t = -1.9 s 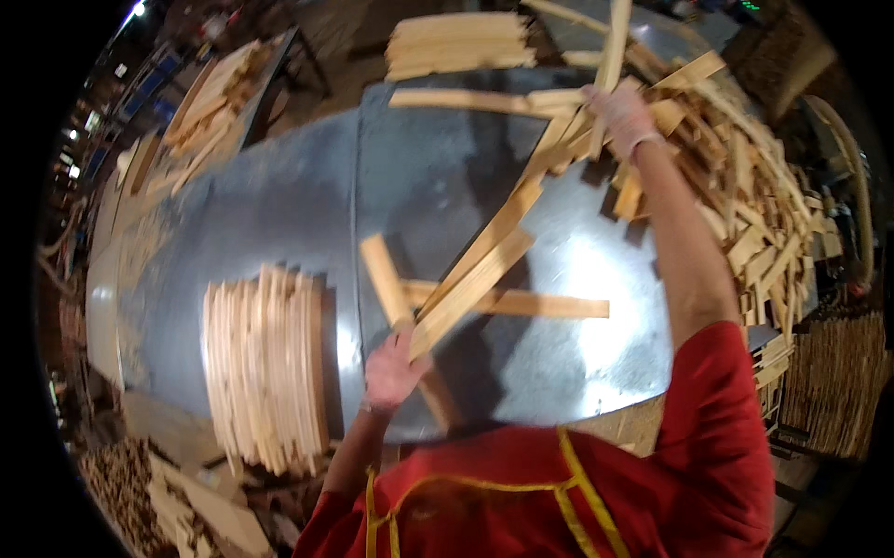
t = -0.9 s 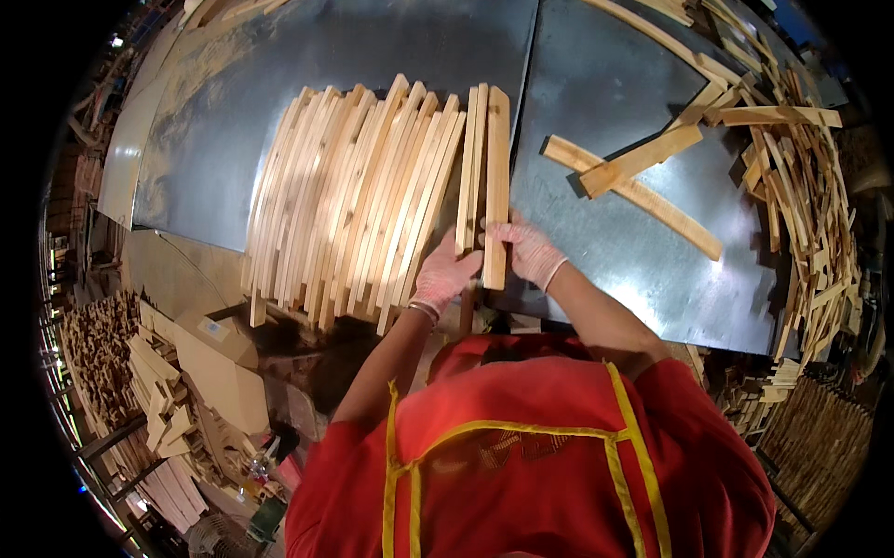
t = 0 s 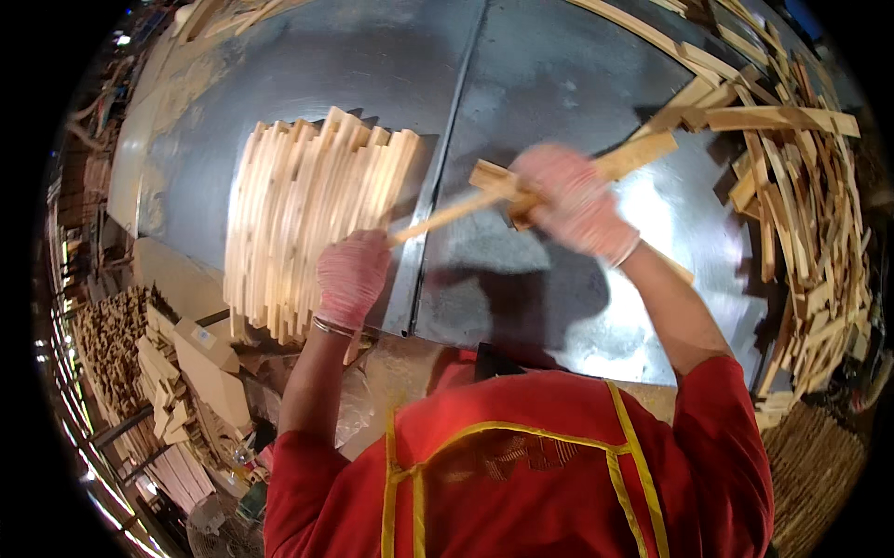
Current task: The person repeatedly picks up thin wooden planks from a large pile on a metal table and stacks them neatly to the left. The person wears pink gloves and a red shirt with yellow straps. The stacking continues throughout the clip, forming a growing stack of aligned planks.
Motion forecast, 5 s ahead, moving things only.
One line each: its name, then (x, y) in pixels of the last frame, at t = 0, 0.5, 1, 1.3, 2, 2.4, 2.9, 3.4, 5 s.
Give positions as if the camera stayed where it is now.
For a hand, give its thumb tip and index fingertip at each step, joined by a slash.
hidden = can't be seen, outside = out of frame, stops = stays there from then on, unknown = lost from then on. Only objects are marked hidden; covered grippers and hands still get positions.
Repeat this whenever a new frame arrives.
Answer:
wooden plank: (581, 212) (553, 197) hidden hidden hidden hidden hidden hidden hidden
wooden plank: (615, 165) (553, 186) hidden hidden hidden hidden hidden hidden hidden
wooden plank: (447, 216) (369, 214) hidden hidden hidden hidden hidden hidden hidden
bundle of wooden planks: hidden hidden hidden hidden (819, 223) (802, 231) (734, 236) (531, 242) (502, 236)
wooden plank: hidden hidden hidden hidden (861, 190) (861, 190) (834, 232) (504, 66) (504, 66)
left hand: (384, 254)/(378, 244) (353, 273)/(343, 264) (290, 277)/(287, 277) (331, 265)/(325, 260) (829, 139)/(812, 131) (835, 217)/(823, 218) (697, 287)/(712, 237) (448, 312)/(438, 267) (410, 302)/(408, 262)
right hand: (538, 204)/(523, 176) (602, 248)/(603, 190) (380, 286)/(410, 255) (470, 262)/(481, 243) (847, 261)/(832, 265) (832, 216)/(835, 227) (703, 281)/(736, 272) (562, 290)/(597, 261) (508, 235)/(541, 182)

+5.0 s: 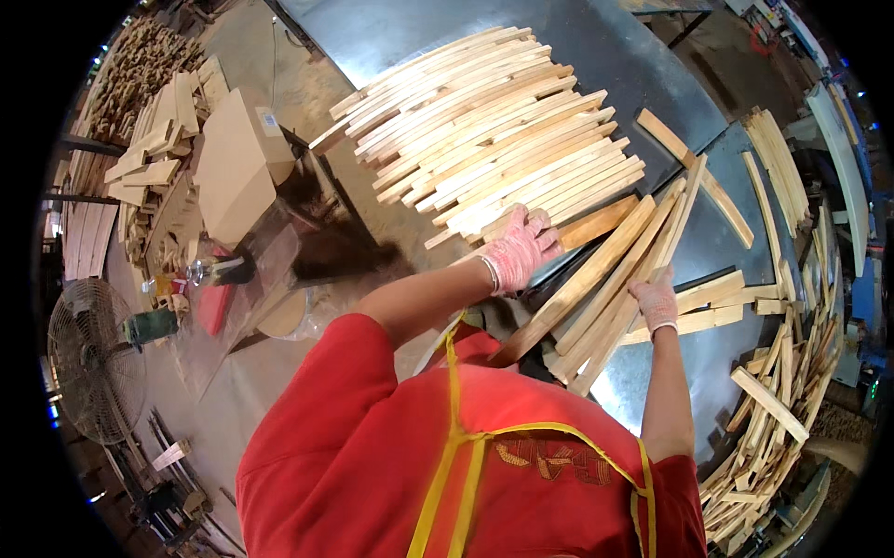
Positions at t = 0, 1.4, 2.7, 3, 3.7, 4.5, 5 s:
bundle of wooden planks: (619, 279) (622, 235) (587, 176) (532, 102) (525, 127) (525, 127) hidden
wooden plank: (696, 174) (696, 174) (696, 174) (696, 174) (622, 205) (550, 159) (536, 120)
pair of wooden planks: (691, 310) (691, 310) (691, 310) (691, 310) (624, 311) (559, 192) hidden
left hand: (529, 272)/(556, 242) (562, 290)/(549, 253) (510, 249)/(525, 218) (454, 182)/(455, 142) (562, 241)/(579, 201) (505, 235)/(507, 214) (488, 208)/(502, 168)
right hand: (631, 282)/(667, 266) (580, 291)/(575, 280) (559, 231)/(557, 209) (528, 133)/(536, 130) (682, 288)/(703, 289) (526, 235)/(527, 227) (645, 241)/(655, 241)

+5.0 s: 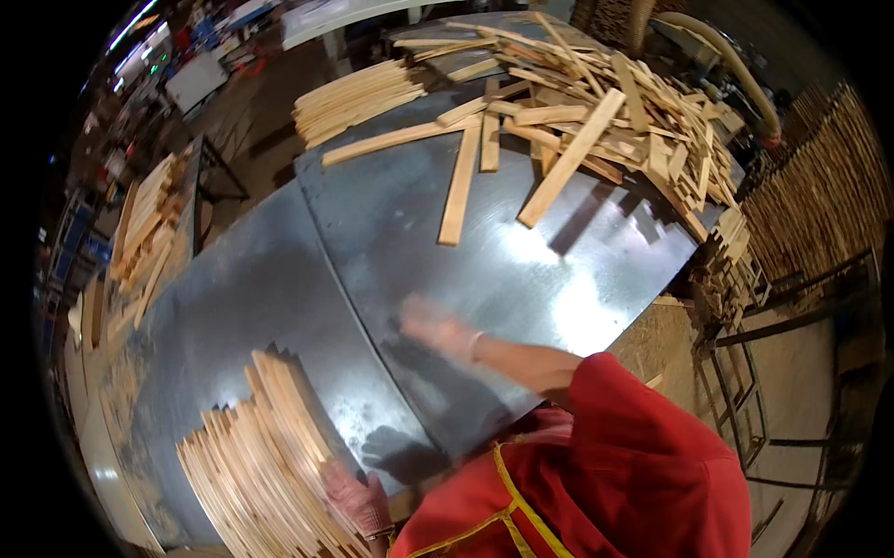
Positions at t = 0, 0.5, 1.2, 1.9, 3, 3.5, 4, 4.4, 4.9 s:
wooden plank: (460, 181) (469, 179) (457, 301) hidden hidden hidden hidden hidden hidden
wooden plank: (571, 158) (544, 165) hidden hidden hidden hidden hidden hidden hidden
wooden plank: hidden (570, 286) (570, 286) (570, 286) (458, 421) (422, 436) (388, 432) (378, 425) (410, 431)
wooden plank: hidden hidden (588, 234) (586, 240) (412, 383) (372, 374) (381, 392) (376, 391) (345, 407)
wooden plank: hidden (636, 153) (636, 153) (576, 231) (424, 338) (379, 330) (370, 330) (348, 323) (352, 388)
wooden plank: hidden hidden hidden hidden (661, 237) (622, 219) (466, 304) (410, 314) (360, 387)
curved wooden plank: hidden hidden hidden hidden hidden hidden (469, 245) (421, 274) (421, 274)
left hand: (369, 472)/(333, 458) (451, 256)/(428, 235) (453, 384)/(437, 379) (466, 353)/(437, 325) (425, 430)/(410, 414) (412, 414)/(388, 411) (430, 453)/(391, 445) (423, 450)/(387, 437) (427, 436)/(401, 439)
right hand: (401, 333)/(404, 310) (500, 210)/(505, 216) (478, 416)/(468, 407) (587, 226)/(592, 228) (634, 231)/(643, 208) (647, 240)/(643, 213) (438, 293)/(426, 278) (425, 327)/(400, 286) (398, 434)/(387, 414)

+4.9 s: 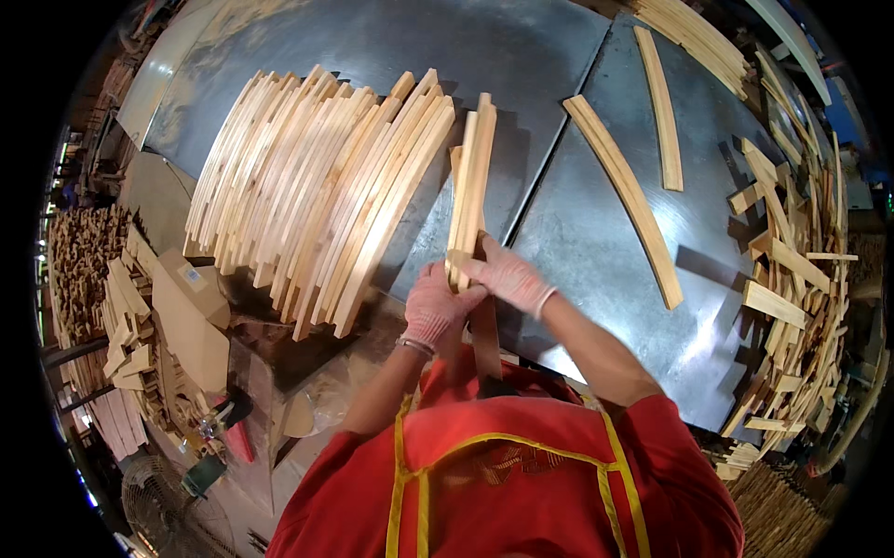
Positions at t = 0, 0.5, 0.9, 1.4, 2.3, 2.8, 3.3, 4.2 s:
long wooden plank: (661, 107) (655, 90) (625, 131) hidden hidden hidden hidden hidden
wooden plank: (475, 279) (475, 279) (441, 243) hidden hidden hidden hidden hidden
curved wooden plank: (629, 193) (631, 120) (623, 176) hidden hidden hidden hidden hidden
wooden plank: (774, 304) (774, 304) (774, 304) (774, 304) (725, 238) (714, 265) (683, 299) hidden
bunch of wooden planks: hidden hidden hidden hidden (769, 303) (708, 279) (659, 252) (641, 257)
left hand: (477, 291)/(453, 266) (424, 277)/(398, 243) (441, 281)/(432, 250) (422, 239)/(411, 224) (544, 251)/(537, 242) (532, 255)/(520, 248) (499, 257)/(490, 207) (604, 282)/(596, 271)
right hand: (466, 264)/(472, 238) (628, 150)/(643, 124) (613, 188)/(622, 180) (487, 319)/(490, 285) (787, 312)/(792, 314) (690, 299)/(700, 286) (646, 283)/(656, 264) (665, 276)/(668, 248)

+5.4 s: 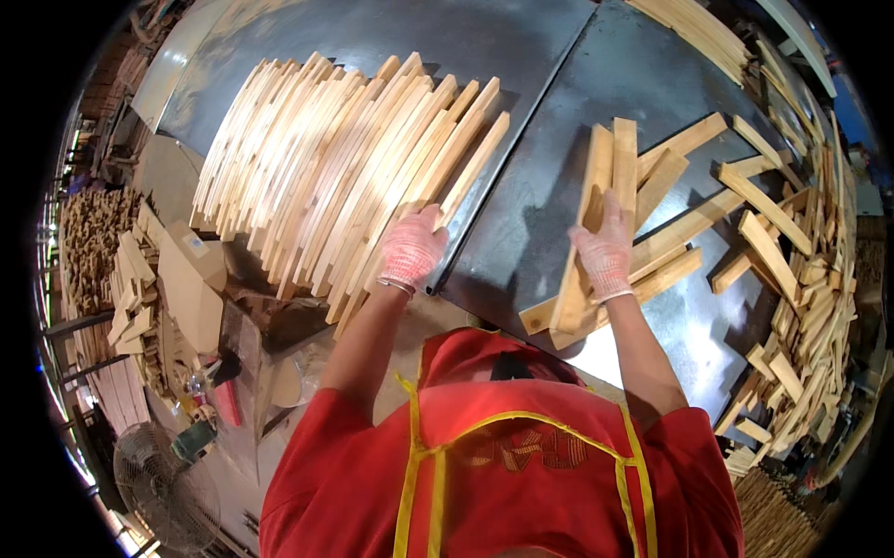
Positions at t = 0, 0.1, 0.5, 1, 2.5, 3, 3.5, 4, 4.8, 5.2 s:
bunch of wooden planks: (447, 174) (443, 167) (427, 187) (431, 192) hidden hidden hidden hidden hidden hidden
pair of wooden planks: (629, 293) (629, 293) (629, 293) (629, 293) (629, 293) (629, 293) (629, 293) (641, 278) (584, 259) (540, 239)
small bundle of wooden planks: hidden hidden hidden (629, 203) (688, 214) (551, 216) (466, 191) hidden hidden hidden
small bundle of wooden planks: hidden hidden hidden hidden hidden hidden hidden (750, 398) (603, 303) (559, 280)
left hand: (440, 229)/(430, 213) (432, 219)/(422, 207) (358, 208)/(343, 189) (403, 165)/(400, 157) (631, 257)/(635, 212) (495, 315)/(498, 278) (432, 264)/(419, 230) (559, 323)/(586, 271) (566, 305)/(565, 267) (531, 291)/(535, 253)
right hand: (578, 230)/(611, 193) (532, 213)/(557, 185) (488, 99)/(488, 91) (612, 218)/(636, 188) (763, 393)/(770, 397) (585, 265)/(585, 242) (555, 267)/(560, 241) (765, 417)/(754, 434) (613, 279)/(614, 261) (551, 334)/(555, 305)

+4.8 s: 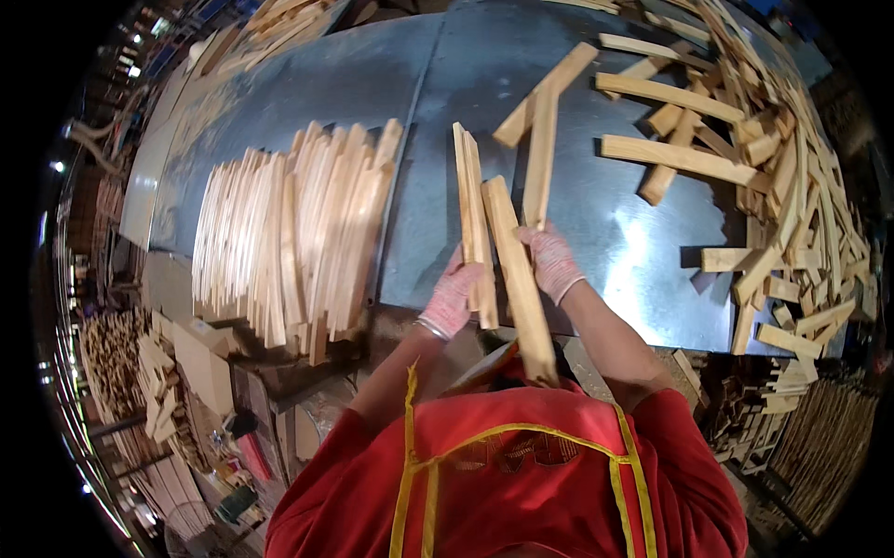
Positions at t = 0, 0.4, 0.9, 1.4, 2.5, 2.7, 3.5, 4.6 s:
pair of wooden planks: (474, 223) (434, 223) (413, 210) (385, 212) hidden hidden hidden hidden
small bundle of wooden planks: (524, 258) (467, 252) (414, 233) (410, 243) hidden hidden hidden hidden
small bundle of wooden planks: hidden hidden hidden hidden (471, 202) (450, 221) (462, 196) (289, 254)
bundle of curved wooden planks: hidden hidden hidden hidden hidden hidden (727, 202) (524, 215)
left hand: (479, 270)/(474, 240) (446, 271)/(446, 240) (419, 268)/(409, 250) (376, 266)/(353, 245) (482, 255)/(446, 216) (456, 263)/(428, 222) (475, 252)/(451, 227) (434, 303)/(433, 263)
right hand: (517, 231)/(521, 217) (466, 298)/(476, 277) (420, 316)/(426, 302) (764, 221)/(795, 212) (454, 353)/(459, 312) (492, 293)/(490, 279) (690, 263)/(696, 241) (533, 234)/(560, 198)

